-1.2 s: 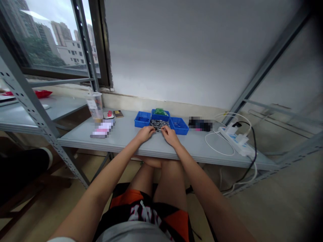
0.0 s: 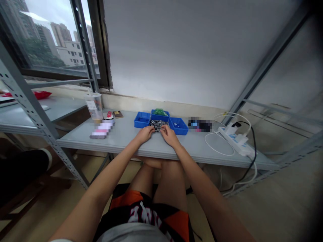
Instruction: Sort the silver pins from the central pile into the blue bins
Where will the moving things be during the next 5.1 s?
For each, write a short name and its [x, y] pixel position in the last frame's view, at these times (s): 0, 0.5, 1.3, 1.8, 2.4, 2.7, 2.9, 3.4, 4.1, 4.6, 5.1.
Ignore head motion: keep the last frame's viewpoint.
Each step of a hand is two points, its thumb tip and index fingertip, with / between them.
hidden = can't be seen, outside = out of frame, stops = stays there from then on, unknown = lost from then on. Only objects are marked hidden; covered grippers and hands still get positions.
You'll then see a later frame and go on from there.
right hand: [161, 131]/[160, 129] [164, 129]/[162, 128] [164, 133]/[163, 132] [165, 132]/[163, 131] [159, 133]/[158, 133] stops

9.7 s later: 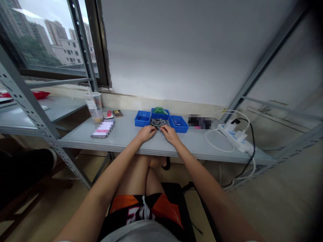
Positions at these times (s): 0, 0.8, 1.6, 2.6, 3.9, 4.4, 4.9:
right hand: [161, 129]/[160, 129] [161, 130]/[159, 130] [163, 131]/[159, 131] [165, 127]/[165, 122] [161, 132]/[158, 132] stops

